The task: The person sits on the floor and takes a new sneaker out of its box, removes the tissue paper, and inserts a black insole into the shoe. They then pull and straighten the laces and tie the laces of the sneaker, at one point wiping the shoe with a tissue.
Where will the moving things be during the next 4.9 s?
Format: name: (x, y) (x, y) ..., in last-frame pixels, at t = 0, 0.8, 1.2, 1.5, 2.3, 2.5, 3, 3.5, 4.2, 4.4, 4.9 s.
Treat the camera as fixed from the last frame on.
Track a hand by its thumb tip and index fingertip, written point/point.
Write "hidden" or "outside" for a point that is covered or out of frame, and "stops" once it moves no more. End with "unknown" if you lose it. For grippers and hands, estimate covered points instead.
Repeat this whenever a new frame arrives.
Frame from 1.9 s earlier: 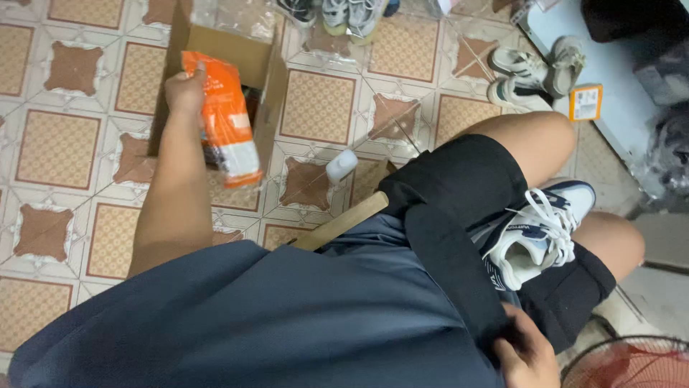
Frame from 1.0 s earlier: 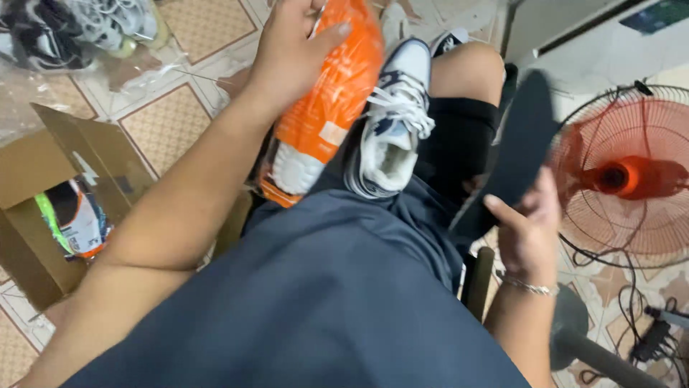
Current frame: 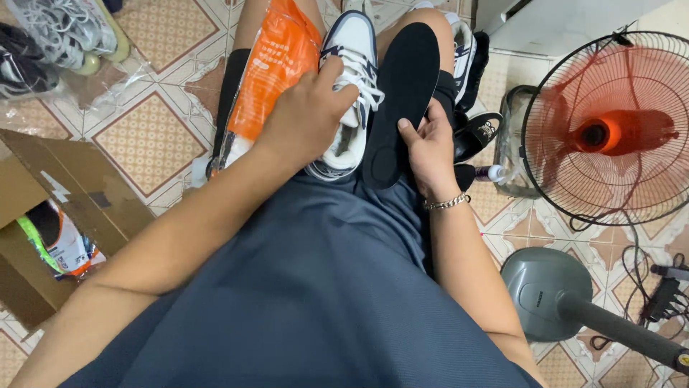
black insole: (401, 102) (408, 99) (454, 113) (423, 173) (403, 212) (402, 211) (470, 195) (433, 232) (407, 222) (407, 219) (409, 213)
white and navy sneaker: (347, 92) (347, 87) (346, 96) (341, 97) (347, 106) (347, 103) (342, 116) (337, 115) (338, 110) stops
left hand: (336, 109)/(346, 97) (338, 130)/(331, 123) (355, 123)/(352, 108) (356, 107)/(350, 104) (356, 120)/(352, 111) (354, 113)/(356, 100) (367, 129)/(356, 130) (378, 138)/(365, 128) (379, 140)/(362, 132) (379, 141)/(363, 133) (380, 152)/(369, 137)
right hand: (400, 121)/(406, 93) (399, 126)/(412, 92) (416, 140)/(449, 106) (416, 181)/(423, 169) (354, 176)/(401, 169) (358, 168)/(388, 146) (428, 169)/(458, 129) (395, 181)/(412, 176) (360, 205)/(383, 148) (392, 192)/(395, 159) (397, 161)/(374, 140)

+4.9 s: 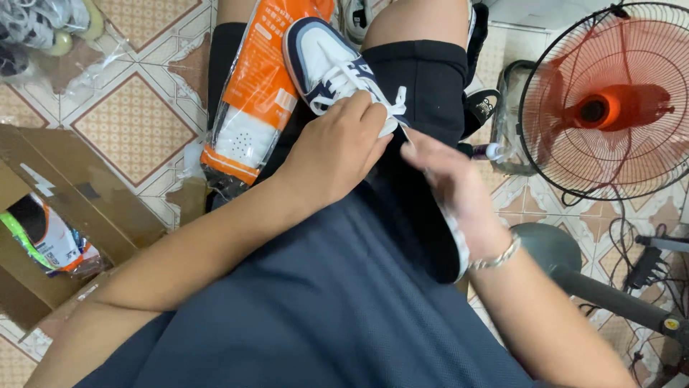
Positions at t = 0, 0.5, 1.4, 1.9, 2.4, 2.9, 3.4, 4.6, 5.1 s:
black insole: (420, 205) (387, 205) (376, 228) (373, 224) (367, 211) (382, 203) (360, 185) (378, 193) (373, 190)
white and navy sneaker: (342, 86) (345, 82) (345, 118) (337, 125) (328, 124) (333, 126) (316, 118) (328, 129) (328, 128)
left hand: (388, 140)/(376, 123) (375, 139)/(371, 132) (315, 22)/(315, 20) (293, 52)/(306, 56) (279, 57)/(294, 56) (271, 59)/(287, 61) (258, 53)/(280, 55) (268, 61)/(289, 62) (265, 65)/(286, 66)
right hand: (408, 150)/(381, 126) (392, 190)/(369, 127) (396, 212)/(378, 186) (379, 199)/(362, 144) (384, 140)/(349, 127) (395, 152)/(366, 144) (375, 111)/(333, 112) (412, 139)/(348, 129) (382, 152)/(353, 140)

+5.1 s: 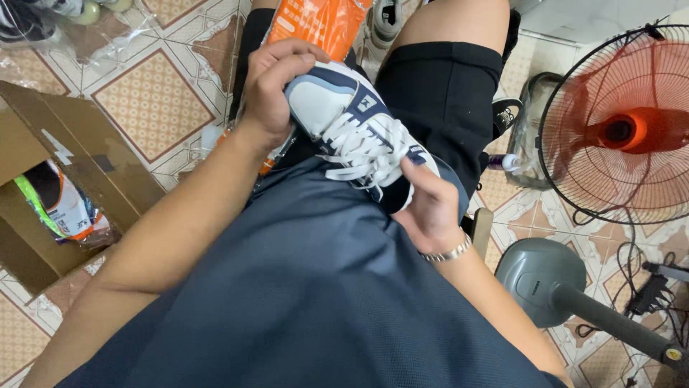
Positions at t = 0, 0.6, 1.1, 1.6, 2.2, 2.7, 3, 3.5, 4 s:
orange plastic insole packet: (314, 27) (314, 27) (314, 27) (314, 27) (314, 27) (314, 27) (314, 27) (314, 27) (334, 85)
black insole: (395, 195) (399, 184) (408, 179) (412, 181) (411, 179) hidden hidden hidden hidden
white and navy sneaker: (358, 129) (361, 132) (367, 133) (377, 134) (374, 134) (373, 135) (372, 134) (365, 148) (602, 63)
left hand: (306, 61)/(325, 63) (309, 62)/(327, 64) (310, 61)/(327, 66) (313, 64)/(329, 66) (314, 64)/(333, 69) (318, 59)/(334, 67) (316, 58)/(333, 66) (300, 45)/(324, 82) (318, 118)/(290, 52)
right hand: (409, 159)/(380, 143) (412, 177)/(415, 171) (425, 173)/(454, 158) (432, 162)/(426, 148) (422, 160)/(404, 134) (398, 158)/(404, 141) (420, 168)/(403, 146) (400, 184)/(399, 135) (574, 142)/(560, 108)

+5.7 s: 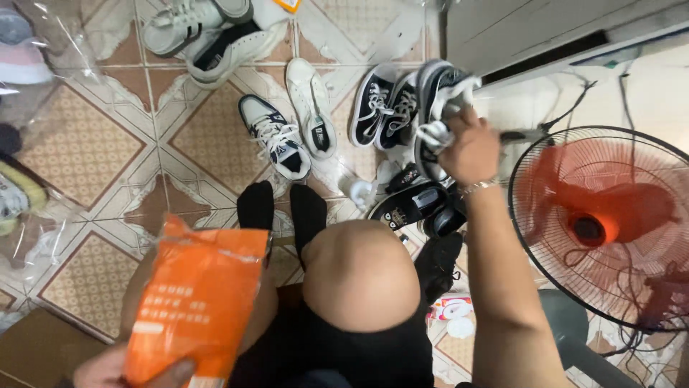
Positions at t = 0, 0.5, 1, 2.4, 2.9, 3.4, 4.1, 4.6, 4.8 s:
orange plastic insole packet: hidden (156, 337) (232, 298) (85, 196) (179, 315) outside (184, 309) (433, 266) (438, 253)
white and navy sneaker: (439, 116) (389, 351) outside stops
white insoles: hidden outside (285, 347) (338, 227) (393, 238) (463, 251) hidden hidden hidden
right hand: (451, 146)/(446, 128) outside outside (445, 278)/(448, 256) unknown

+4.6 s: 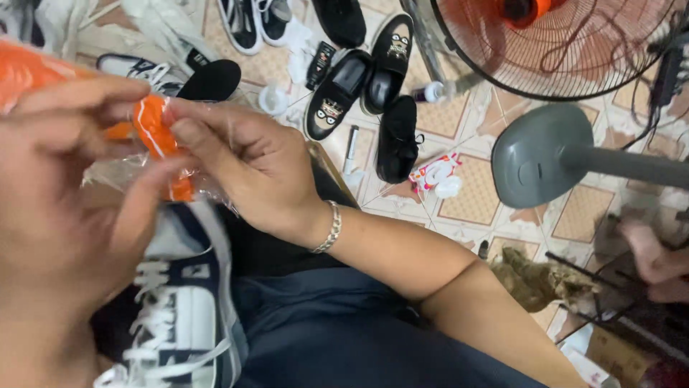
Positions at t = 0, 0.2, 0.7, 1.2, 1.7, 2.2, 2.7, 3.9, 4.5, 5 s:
orange plastic insole packet: (91, 102) (146, 89) (155, 102) (109, 76) (130, 69) (140, 69) (137, 65) (144, 64) (141, 74) (149, 76)
crumpled white tissue: (300, 52) (300, 52) (300, 52) (300, 52) (300, 52) (270, 82) (355, 39) (329, 63) (345, 58) hidden
left hand: (183, 156)/(106, 148) (185, 140)/(193, 147) (187, 141)/(196, 127) (117, 109)/(104, 95) (125, 100)/(109, 85) (139, 102)/(130, 76) (146, 99)/(136, 77) (159, 101)/(155, 73) (163, 109)/(164, 81) (148, 122)/(147, 105)
right hand: (193, 143)/(178, 118) (241, 140)/(229, 114) (277, 153)/(270, 115) (284, 136)/(287, 123) (303, 94)/(292, 74) (286, 109)/(283, 91) (355, 40)/(361, 42) (327, 86)/(349, 68) (355, 73)/(362, 64) (355, 86)/(363, 80)

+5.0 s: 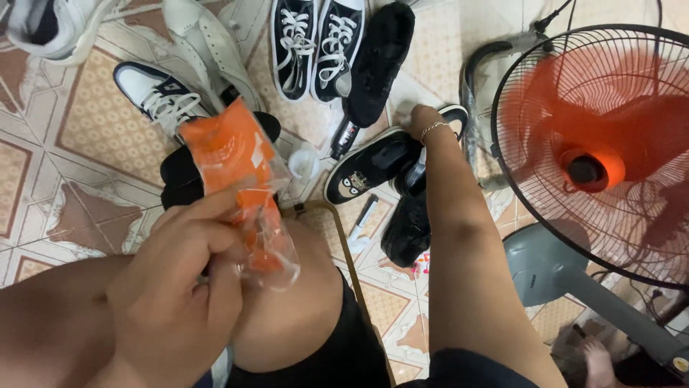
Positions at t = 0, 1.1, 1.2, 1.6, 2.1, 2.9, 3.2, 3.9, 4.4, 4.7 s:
orange plastic insole packet: (242, 183) (190, 174) (190, 176) (182, 146) (183, 154) (161, 162) (61, 207) outside outside outside
crumpled white tissue: hidden (410, 65) (412, 68) (420, 79) (369, 42) (336, 109) (356, 102) (253, 12) outside outside
black lace-up shoe: (379, 65) (377, 68) (377, 73) (428, 73) (427, 55) stops
black canvas sneaker with white toe cap: (338, 48) (338, 48) (338, 48) (338, 48) (338, 48) (335, 45) (319, 9) stops
left hand: (224, 246)/(233, 236) (251, 244)/(251, 230) (253, 245)/(251, 230) (243, 248)/(252, 240) (235, 248)/(238, 242) (239, 249)/(244, 230) (134, 308)/(129, 270) outside outside outside
right hand: (405, 123)/(415, 119) (397, 51)/(417, 53) (403, 61)/(410, 70) (415, 76)/(430, 58) (369, 48)/(372, 39) (334, 110)/(348, 105) (362, 105)/(371, 91) (278, 19)/(264, 0) outside outside

